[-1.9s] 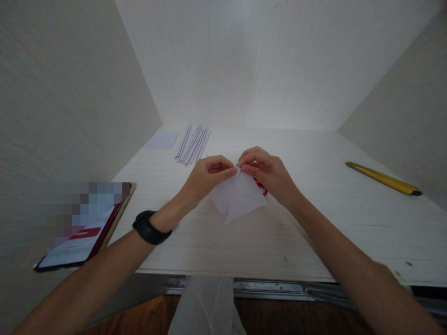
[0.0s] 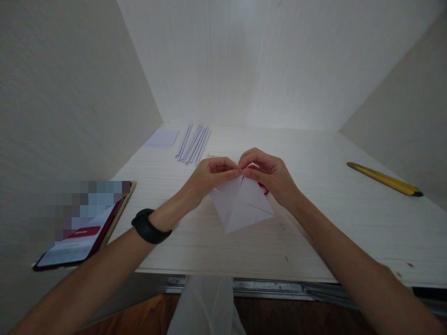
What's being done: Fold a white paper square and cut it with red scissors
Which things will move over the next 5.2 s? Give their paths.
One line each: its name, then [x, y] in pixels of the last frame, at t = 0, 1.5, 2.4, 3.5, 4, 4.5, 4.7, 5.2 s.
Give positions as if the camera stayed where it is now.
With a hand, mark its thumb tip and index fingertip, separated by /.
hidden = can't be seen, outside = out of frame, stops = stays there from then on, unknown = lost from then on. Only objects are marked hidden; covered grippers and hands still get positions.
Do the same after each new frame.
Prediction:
white paper square: [240, 202] [243, 205] [243, 204] [242, 200] [237, 211] [235, 209] [234, 204] [237, 204]
right hand: [240, 171]/[242, 171] [242, 173]/[244, 174] [243, 173]/[242, 173] [245, 169]/[247, 167] [242, 177]/[242, 178] [243, 177]/[242, 181] [243, 174]/[243, 178] [243, 171]/[245, 175]

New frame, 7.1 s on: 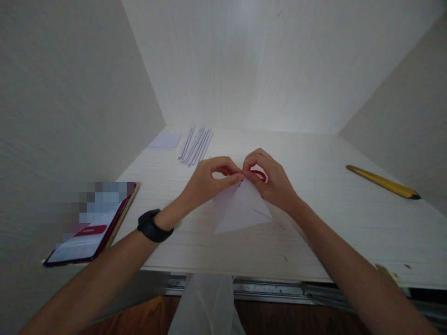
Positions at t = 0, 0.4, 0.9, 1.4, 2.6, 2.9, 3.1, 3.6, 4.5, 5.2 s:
white paper square: [241, 205] [235, 200] [241, 200] [241, 200] [242, 204] [244, 204] [242, 204] [235, 201] [238, 201] [224, 190]
left hand: [246, 177]/[241, 177] [241, 178]/[238, 177] [243, 174]/[237, 175] [244, 176]/[237, 174] [244, 176]/[239, 177] [243, 175]/[240, 176] [241, 175]/[239, 175] [241, 172]/[238, 175] [240, 173]/[239, 174] [238, 167]/[235, 168]
right hand: [244, 171]/[245, 175] [242, 172]/[243, 175] [240, 171]/[243, 172] [242, 170]/[244, 173] [243, 175]/[246, 175] [242, 173]/[245, 174] [242, 175]/[246, 175] [241, 172]/[244, 174] [242, 170]/[246, 176] [251, 184]/[251, 176]

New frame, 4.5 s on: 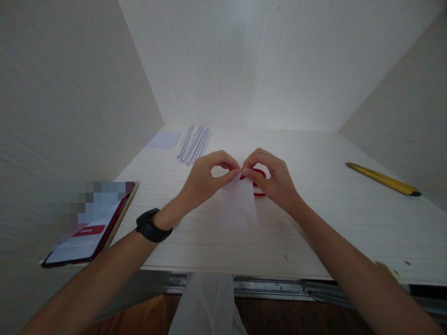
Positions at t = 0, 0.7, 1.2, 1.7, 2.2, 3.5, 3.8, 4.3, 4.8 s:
white paper square: [238, 199] [224, 189] [226, 178] [226, 179] [226, 179] [224, 184] stops
red-handled scissors: [244, 181] [242, 182] [253, 159] [247, 166] stops
left hand: [240, 171]/[238, 172] [238, 165]/[234, 166] [232, 157]/[229, 158] [231, 159]/[230, 159] [231, 159]/[230, 160] [232, 159]/[232, 159] stops
right hand: [241, 168]/[246, 174] [251, 183]/[251, 175] [252, 168]/[253, 163] [235, 176]/[246, 172] [236, 176]/[246, 169] [241, 178]/[248, 168] stops

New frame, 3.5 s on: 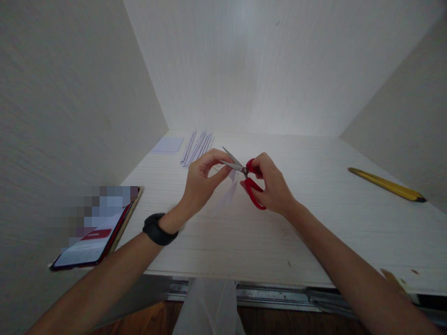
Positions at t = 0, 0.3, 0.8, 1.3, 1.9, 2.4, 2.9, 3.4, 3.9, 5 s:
white paper square: [227, 190] [227, 190] [225, 191] [224, 191] [225, 186] [233, 192] [236, 199] [235, 199] [235, 201] [238, 202]
red-handled scissors: [248, 174] [248, 174] [249, 174] [248, 174] [253, 168] [248, 180] [249, 182] [248, 182] [250, 186] [250, 186]
left hand: [234, 166]/[234, 166] [235, 166]/[234, 166] [237, 165]/[234, 166] [237, 165]/[235, 165] [234, 162]/[231, 164] [237, 168]/[232, 167] [236, 173]/[234, 175] [236, 174]/[233, 176] [238, 178]/[237, 180] [240, 177]/[240, 175]
right hand: [243, 183]/[250, 174] [245, 183]/[250, 174] [246, 182]/[250, 175] [246, 183]/[251, 176] [244, 173]/[254, 170] [247, 182]/[250, 177] [248, 184]/[249, 180] [246, 184]/[248, 180] [238, 177]/[241, 177] [241, 179]/[242, 179]

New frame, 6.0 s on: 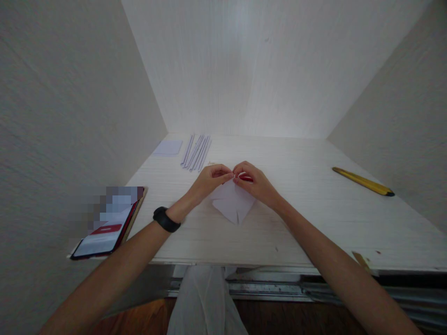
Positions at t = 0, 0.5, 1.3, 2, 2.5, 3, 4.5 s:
white paper square: [233, 199] [231, 194] [234, 193] [234, 194] [234, 193] [235, 184] [228, 186]
left hand: [236, 175]/[232, 178] [230, 172]/[227, 172] [232, 175]/[228, 172] [233, 174]/[229, 174] [232, 171]/[230, 177] [235, 161]/[232, 168] [227, 167]/[225, 169]
right hand: [234, 179]/[235, 179] [228, 174]/[229, 172] [228, 174]/[232, 171] [230, 172]/[234, 171] [231, 170]/[234, 171] [235, 161]/[236, 162] [232, 168]/[232, 162]

